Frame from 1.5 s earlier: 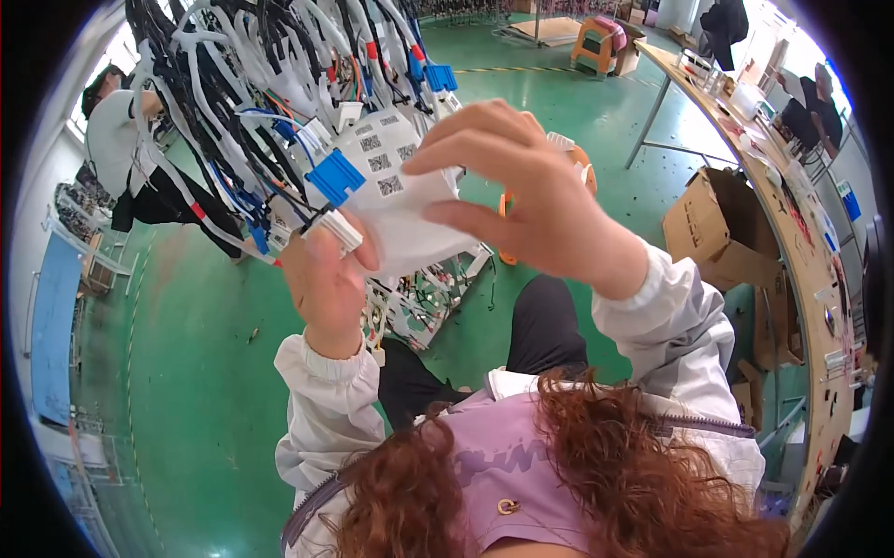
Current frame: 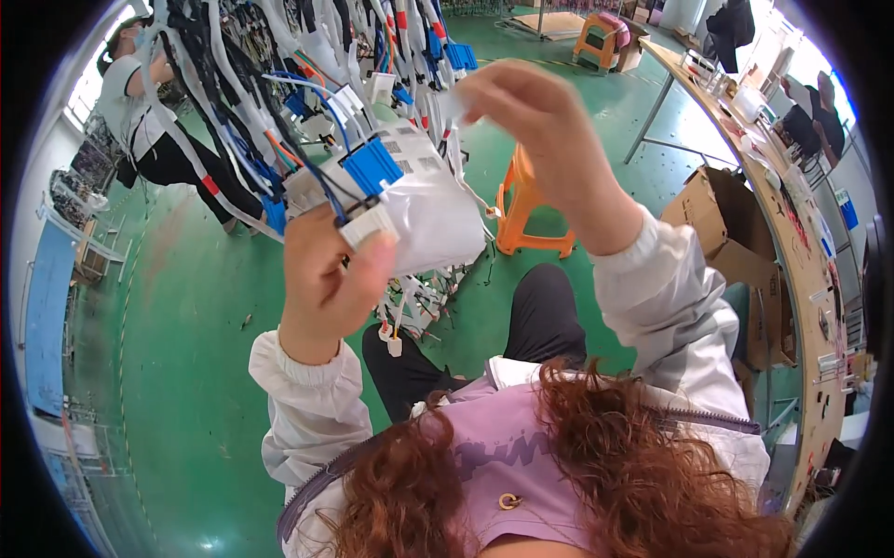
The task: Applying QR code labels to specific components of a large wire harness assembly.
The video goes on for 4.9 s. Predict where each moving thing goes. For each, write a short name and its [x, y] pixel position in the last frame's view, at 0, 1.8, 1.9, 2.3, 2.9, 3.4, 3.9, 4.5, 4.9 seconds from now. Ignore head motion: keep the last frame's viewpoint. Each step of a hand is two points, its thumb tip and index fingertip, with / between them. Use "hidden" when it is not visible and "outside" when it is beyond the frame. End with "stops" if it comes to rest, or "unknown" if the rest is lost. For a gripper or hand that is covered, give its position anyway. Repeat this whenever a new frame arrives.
white QR label backing sheet: [423, 202] [419, 155] stops
wire harness with white and blue connectors: [367, 226] [384, 215] stops
small QR code sticker: [450, 106] [376, 204] [377, 203] [392, 193] [373, 215] [381, 196] [365, 226] [368, 224] [376, 218]
left hand: [387, 244]/[397, 228] [412, 254]/[414, 241] unknown
right hand: [460, 113]/[456, 107] [445, 247]/[434, 216] [448, 243]/[436, 210] [452, 213]/[432, 181] [448, 251]/[446, 234] [450, 219]/[437, 191] [448, 254]/[447, 237] [450, 259]/[448, 236] [439, 253]/[427, 227]

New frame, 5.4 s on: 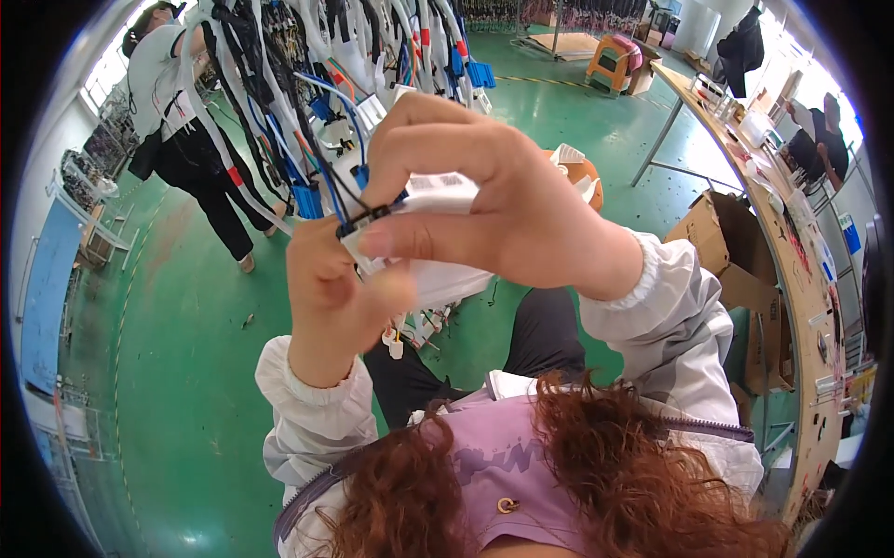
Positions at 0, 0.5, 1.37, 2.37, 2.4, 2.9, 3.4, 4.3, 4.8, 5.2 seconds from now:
white QR label backing sheet: [440, 244] [264, 279] [243, 297] [442, 213] [438, 214] [434, 179] [445, 233] [456, 258] [458, 223] [444, 169]
wire harness with white and blue connectors: [366, 241] [202, 346] [190, 348] [316, 221] stops
wire harness with white and blue connectors: hidden hidden hidden [362, 222] [362, 224] [368, 204] [388, 208] [385, 221] [393, 219] [409, 218]
small QR code sticker: hidden hidden hidden hidden hidden [438, 197] [441, 195] [452, 207] [476, 149] [425, 188]
left hand: [407, 253]/[402, 266] [175, 323]/[189, 339] [151, 323]/[163, 356] [381, 222]/[403, 254] [382, 225]/[399, 257] [386, 206]/[420, 243] [411, 203]/[427, 249] [415, 220]/[427, 268] [427, 221]/[433, 264] [438, 233]/[461, 238]
right hand: [386, 246]/[382, 203] [357, 184]/[335, 160] [342, 126]/[358, 97] [475, 177]/[468, 126] [472, 193]/[462, 146] [460, 250]/[457, 222] [470, 214]/[462, 204] [458, 205]/[456, 203] [484, 152]/[481, 143] [465, 225]/[454, 199]

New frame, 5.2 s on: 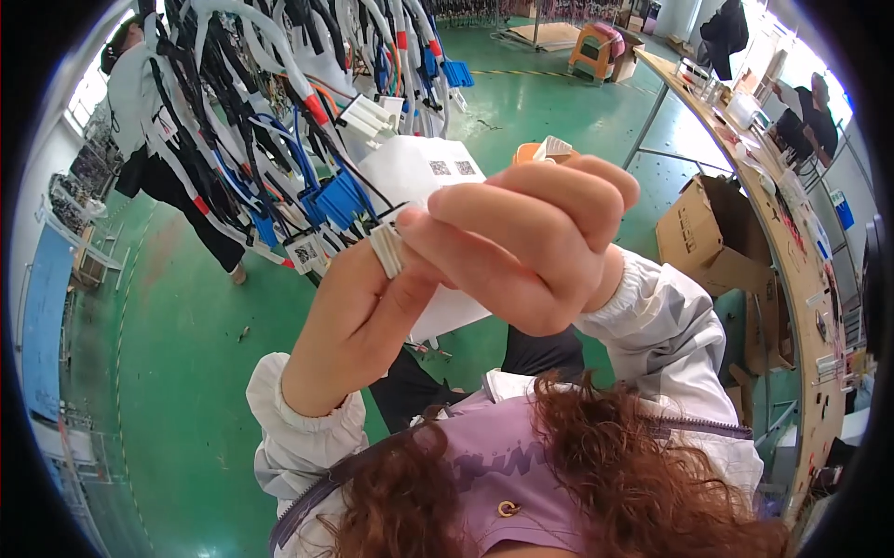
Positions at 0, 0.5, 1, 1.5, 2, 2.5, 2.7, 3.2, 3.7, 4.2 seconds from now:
white QR label backing sheet: [426, 188] [421, 187] [423, 187] [439, 222] [410, 229] [460, 265] [550, 260] [341, 316] [538, 246] [562, 190]
wire harness with white and blue connectors: [393, 244] [398, 241] [397, 241] [380, 242] [322, 248] [198, 300] [95, 351] [59, 391] [148, 339] [148, 339]
small QR code sticker: [407, 216] [403, 233] [392, 237] [381, 242] hidden hidden hidden hidden [144, 342] [144, 342]
left hand: [425, 260]/[450, 261] [429, 268]/[450, 254] [429, 267]/[444, 254] [419, 257]/[435, 259] [297, 237]/[380, 284] [189, 271]/[261, 318] [93, 320]/[144, 380] [51, 382]/[101, 434] [356, 336]/[398, 347] [476, 287]/[484, 302]

